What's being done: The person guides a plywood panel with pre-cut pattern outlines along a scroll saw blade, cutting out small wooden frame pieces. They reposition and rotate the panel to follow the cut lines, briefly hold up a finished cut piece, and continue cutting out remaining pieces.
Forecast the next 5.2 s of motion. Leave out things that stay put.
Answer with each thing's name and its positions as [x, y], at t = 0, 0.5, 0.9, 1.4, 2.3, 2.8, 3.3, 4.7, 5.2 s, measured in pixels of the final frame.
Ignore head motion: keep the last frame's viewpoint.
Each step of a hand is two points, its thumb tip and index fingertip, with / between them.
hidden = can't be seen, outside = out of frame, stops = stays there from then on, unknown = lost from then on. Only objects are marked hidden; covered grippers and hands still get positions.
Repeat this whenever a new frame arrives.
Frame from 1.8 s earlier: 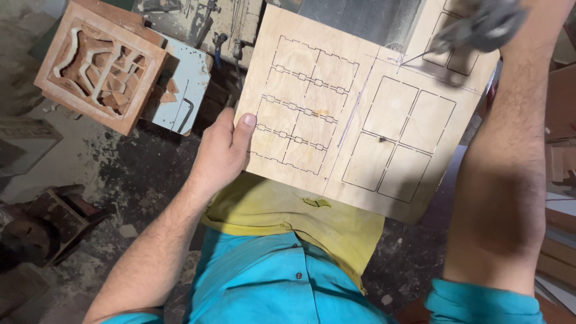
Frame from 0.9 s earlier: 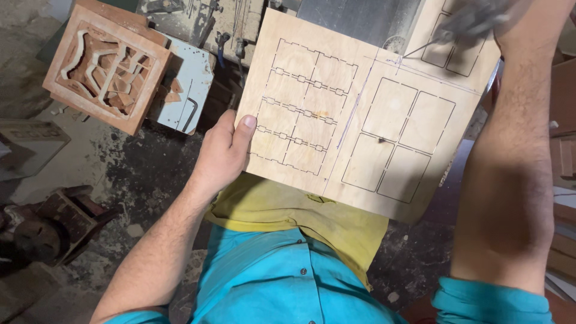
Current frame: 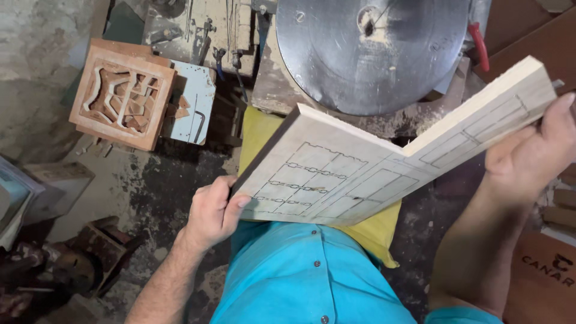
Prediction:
large plywood panel with pattern outlines: [347, 183] [385, 200] [299, 217] [295, 186] [385, 154] [407, 158] [417, 156] [417, 165] [420, 164]
left hand: [248, 192]/[241, 183] [251, 196]/[242, 181] [275, 224]/[258, 177] [180, 187]/[156, 149] [205, 74]/[208, 69] [278, 64]/[256, 32] [303, 119]/[282, 30] [297, 129]/[341, 60] [300, 129]/[342, 60]
right hand: [565, 99]/[549, 83] [538, 194]/[542, 175] [285, 218]/[304, 187] [439, 163]/[445, 156] [447, 164]/[442, 163] [463, 179]/[487, 150] [477, 177]/[490, 150] [478, 184]/[481, 160] [484, 184]/[496, 157]

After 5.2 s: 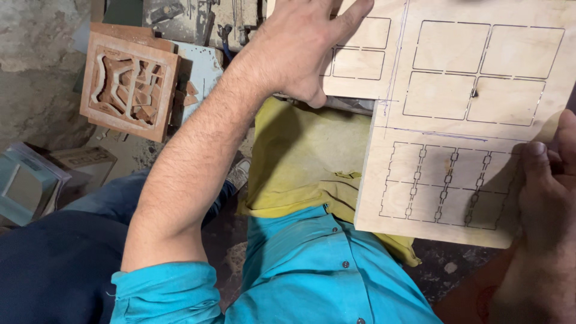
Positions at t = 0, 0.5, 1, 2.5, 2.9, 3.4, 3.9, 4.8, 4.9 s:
large plywood panel with pattern outlines: [459, 123] [464, 123] [460, 122] [464, 122] [464, 123] [464, 120] [471, 113] [473, 110] [474, 109]
left hand: [317, 87]/outside [315, 100]/[362, 0] [311, 98]/outside [317, 90]/outside [317, 96]/outside [322, 90]/outside [319, 87]/outside [322, 84]/outside [321, 83]/outside
right hand: [535, 145]/[555, 112] [541, 137]/[515, 143] [535, 141]/[531, 124] [540, 143]/[554, 121] [542, 144]/[570, 116] [543, 144]/[570, 118] [549, 132]/[562, 101] [554, 133]/[574, 101] [554, 132]/[575, 99]

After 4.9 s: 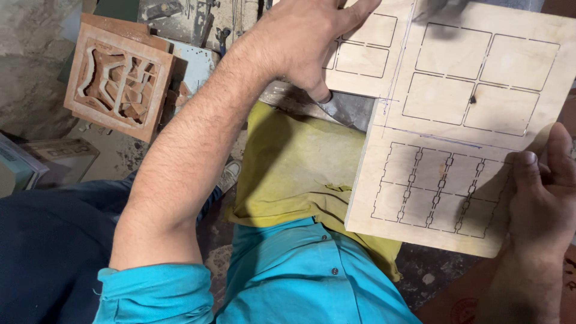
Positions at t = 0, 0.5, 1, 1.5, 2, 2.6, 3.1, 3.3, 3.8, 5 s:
large plywood panel with pattern outlines: [456, 127] [459, 123] [462, 120] [463, 118] [464, 117] [468, 111] [470, 107] [472, 105] [474, 105] [484, 94]
left hand: [316, 92]/outside [319, 91]/[374, 2] [320, 87]/[367, 13] [318, 83]/[353, 20] [322, 83]/[346, 27] [322, 79]/[348, 21] [325, 76]/[353, 20] [326, 74]/[359, 16] [328, 75]/[356, 8] [324, 73]/[348, 5]
right hand: [526, 152]/[546, 124] [528, 145]/[535, 117] [532, 141]/[529, 119] [537, 142]/[546, 116] [537, 140]/[546, 114] [540, 133]/[552, 106] [545, 131]/[558, 98] [545, 129]/[558, 96] [549, 130]/[568, 102] [563, 119]/outside

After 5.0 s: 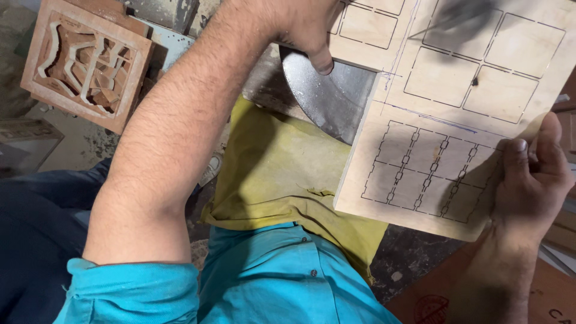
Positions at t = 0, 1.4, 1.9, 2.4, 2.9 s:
large plywood panel with pattern outlines: [455, 110] [457, 100] [458, 97] [459, 94] [463, 89]
right hand: [518, 138]/[538, 113] [520, 128]/[524, 102] [525, 121]/[510, 121] [522, 132]/[515, 139] [529, 118]/[525, 109]

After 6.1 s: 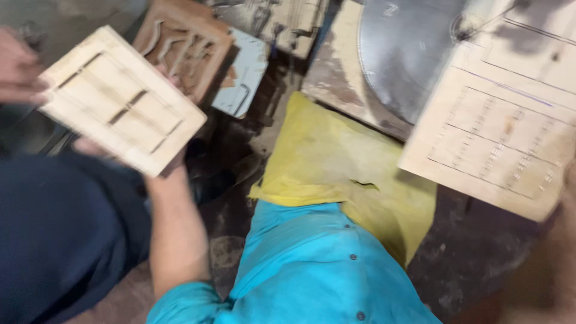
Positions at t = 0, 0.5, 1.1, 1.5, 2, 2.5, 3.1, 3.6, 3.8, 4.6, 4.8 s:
large plywood panel with pattern outlines: hidden [512, 104] [515, 107] [514, 106] [514, 102] [515, 100] [516, 95] [522, 92] [522, 92] [524, 89] [525, 88]
small plywood piece with four rectangle outlines: [122, 101] [64, 142] hidden hidden hidden hidden hidden hidden hidden hidden hidden
left hand: [77, 151]/[116, 68] [188, 110]/[219, 90] [395, 184]/[432, 114] [396, 163]/[427, 112] [399, 165]/[428, 112] [397, 159]/[427, 109] [397, 153]/[427, 106] [402, 147]/[431, 102] [402, 145]/[430, 101] [405, 141]/[433, 98] [407, 141]/[433, 98]

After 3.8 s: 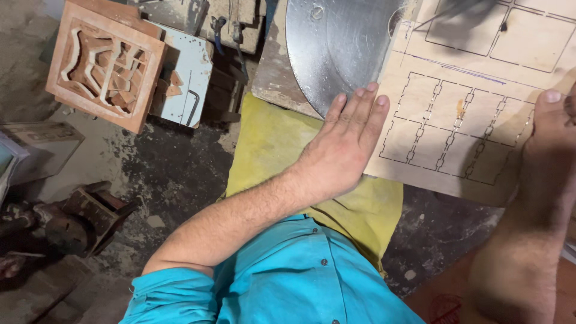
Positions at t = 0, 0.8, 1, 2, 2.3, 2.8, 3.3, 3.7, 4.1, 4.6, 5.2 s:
large plywood panel with pattern outlines: [472, 78] [475, 74] [475, 73] [478, 69] [479, 67] [479, 64] [479, 64] [480, 63] [481, 61] [479, 64] [450, 136]
left hand: [358, 145]/[379, 98] [360, 142]/[381, 94] [362, 141]/[381, 94] [363, 135]/[384, 86] [364, 134]/[386, 85] [365, 132]/[387, 83] [364, 131]/[388, 82] [365, 131]/[388, 80] [364, 128]/[388, 79] [363, 130]/[385, 81] [321, 189]/[349, 144]
right hand: [549, 95]/[555, 58] [551, 93]/[551, 63] [550, 90]/[555, 56] [552, 79]/[559, 44] [551, 81]/[556, 42] [555, 74]/[550, 28] [556, 73]/[552, 26] [557, 76]/[554, 31] [556, 76]/[554, 33] [553, 75]/[551, 34] [502, 165]/[493, 160]

